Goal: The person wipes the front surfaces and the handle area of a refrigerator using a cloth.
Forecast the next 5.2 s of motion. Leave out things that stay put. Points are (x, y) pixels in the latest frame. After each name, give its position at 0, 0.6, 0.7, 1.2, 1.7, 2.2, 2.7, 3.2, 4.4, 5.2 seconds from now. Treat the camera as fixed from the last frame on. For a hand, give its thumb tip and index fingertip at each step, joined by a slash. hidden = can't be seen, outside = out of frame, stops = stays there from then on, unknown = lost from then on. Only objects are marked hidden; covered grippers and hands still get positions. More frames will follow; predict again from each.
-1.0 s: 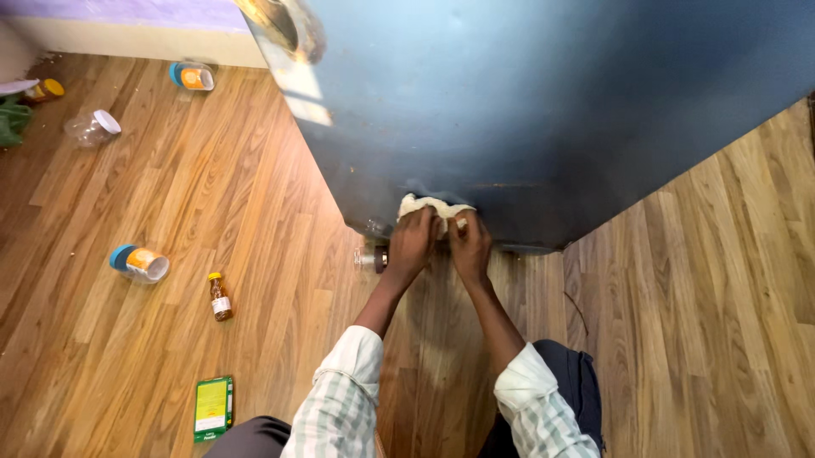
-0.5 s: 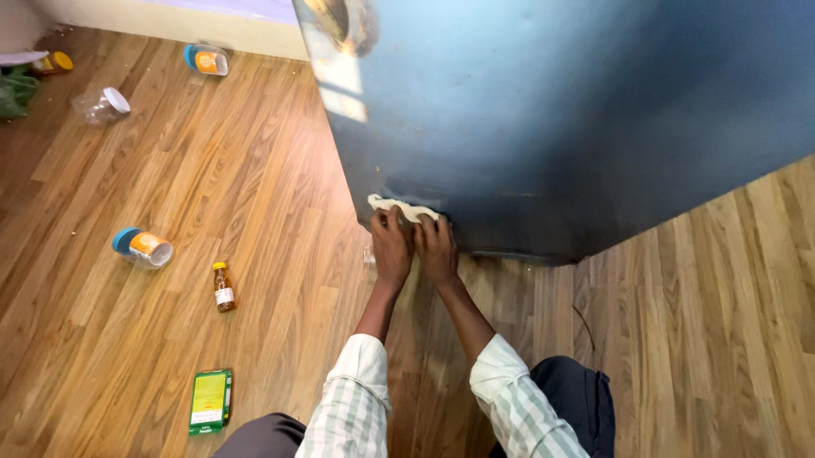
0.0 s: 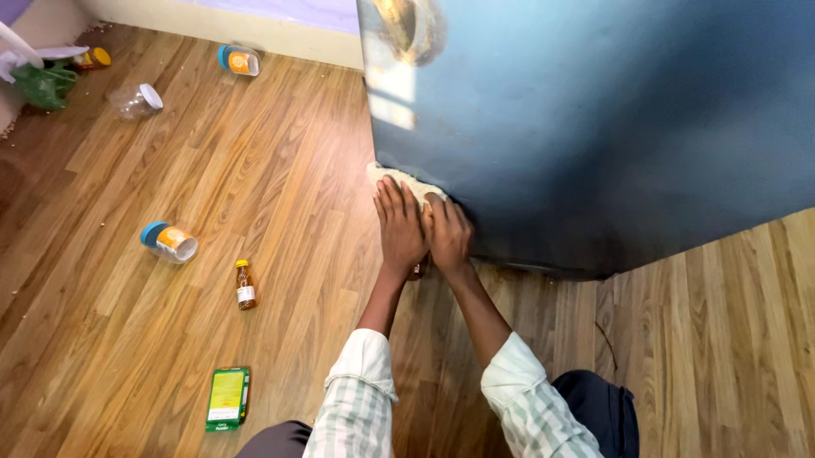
off-white cloth: (405, 184) (433, 205) (428, 208) (544, 245) (543, 254) (583, 244) (653, 250) (599, 266) (464, 243) (457, 237)
left hand: (426, 210)/(400, 184) (455, 232)/(432, 204) (452, 233)/(429, 208) (546, 282)/(556, 248) (540, 291)/(563, 259) (559, 285)/(582, 251) (614, 290)/(648, 258) (572, 297)/(596, 272) (466, 287)/(465, 246) (471, 283)/(458, 242)
right hand: (429, 206)/(432, 196) (458, 221)/(458, 215) (454, 225)/(455, 219) (564, 256)/(570, 253) (563, 262)/(569, 263) (602, 250)/(614, 253) (666, 262)/(674, 257) (613, 269)/(623, 273) (479, 252)/(484, 239) (463, 246)/(468, 236)

